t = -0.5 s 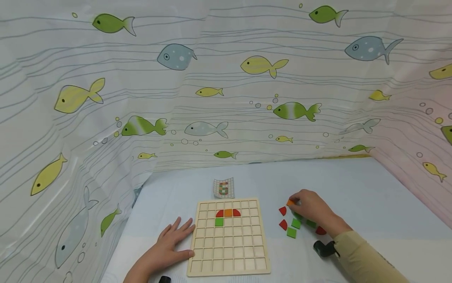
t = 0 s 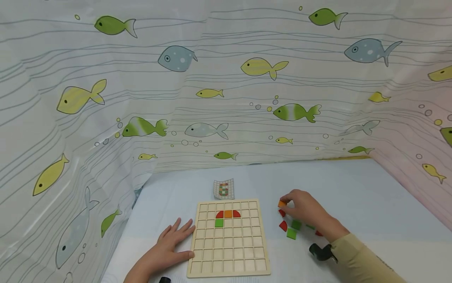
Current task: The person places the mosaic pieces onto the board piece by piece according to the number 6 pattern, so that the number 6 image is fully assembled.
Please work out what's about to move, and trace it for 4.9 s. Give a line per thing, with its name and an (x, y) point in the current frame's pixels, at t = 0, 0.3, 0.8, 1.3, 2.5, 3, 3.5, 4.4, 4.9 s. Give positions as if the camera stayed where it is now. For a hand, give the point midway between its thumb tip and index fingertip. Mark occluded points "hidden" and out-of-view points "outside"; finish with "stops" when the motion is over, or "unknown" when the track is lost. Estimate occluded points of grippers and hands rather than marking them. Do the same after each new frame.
orange square tile: (282, 204) (274, 207) (260, 213) (244, 217) (218, 230) stops
right hand: (277, 208) (270, 210) (255, 216) (239, 220) (214, 235) (212, 235) (220, 231) (253, 226) (274, 230)

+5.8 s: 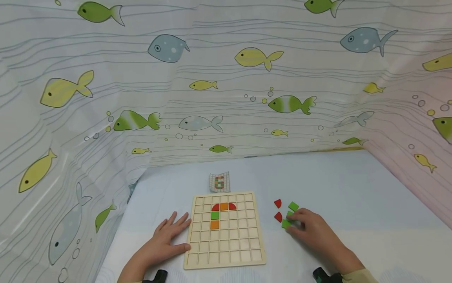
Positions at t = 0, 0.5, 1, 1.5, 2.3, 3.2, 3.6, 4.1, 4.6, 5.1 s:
green square tile: (286, 224) (287, 226) (287, 226) (280, 225) (254, 221) (237, 219) (228, 221) (225, 223) stops
right hand: (282, 226) (284, 230) (284, 230) (277, 229) (251, 223) (233, 221) (224, 224) (222, 227) stops

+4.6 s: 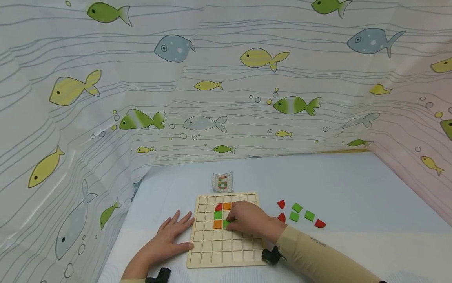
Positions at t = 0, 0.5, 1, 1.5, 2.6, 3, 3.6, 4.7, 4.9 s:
right hand: (222, 229) (224, 227) (232, 223) (244, 221) (274, 218) (277, 219) (276, 221) (272, 221) (269, 221)

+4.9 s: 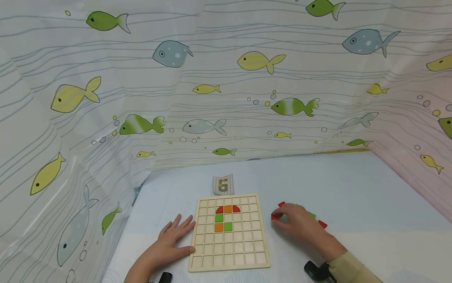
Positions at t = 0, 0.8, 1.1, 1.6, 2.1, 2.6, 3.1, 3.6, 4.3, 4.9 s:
red quarter-circle tile: (275, 217) (256, 216) (253, 217) (246, 219) (239, 223) (237, 225) stops
right hand: (270, 222) (250, 222) (246, 222) (239, 225) (233, 228) (229, 229) (233, 228) (254, 226) (276, 222) (288, 221)

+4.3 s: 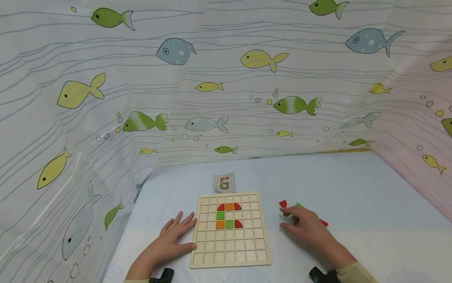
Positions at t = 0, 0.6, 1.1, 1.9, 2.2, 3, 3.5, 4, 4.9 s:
green square tile: (295, 219) (295, 219) (295, 218) (290, 220) (283, 223) (266, 226) (247, 231) (241, 232) (239, 233)
right hand: (277, 220) (289, 219) (290, 221) (286, 224) (278, 226) (261, 231) (241, 235) (236, 235) (234, 238)

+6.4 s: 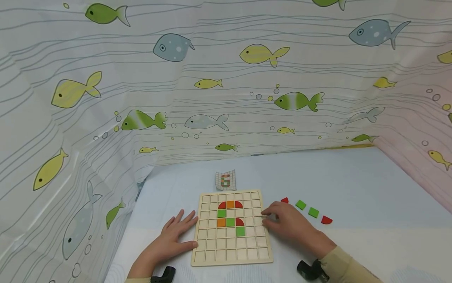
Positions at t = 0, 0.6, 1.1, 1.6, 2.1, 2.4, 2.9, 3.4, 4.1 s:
red quarter-circle tile: (285, 200) (285, 201) (285, 202) (284, 204) (285, 204) (281, 206) (272, 215) (259, 227) (244, 240)
right hand: (259, 220) (274, 208) (282, 204) (280, 207) (281, 206) (278, 207) (268, 217) (255, 230) (238, 244)

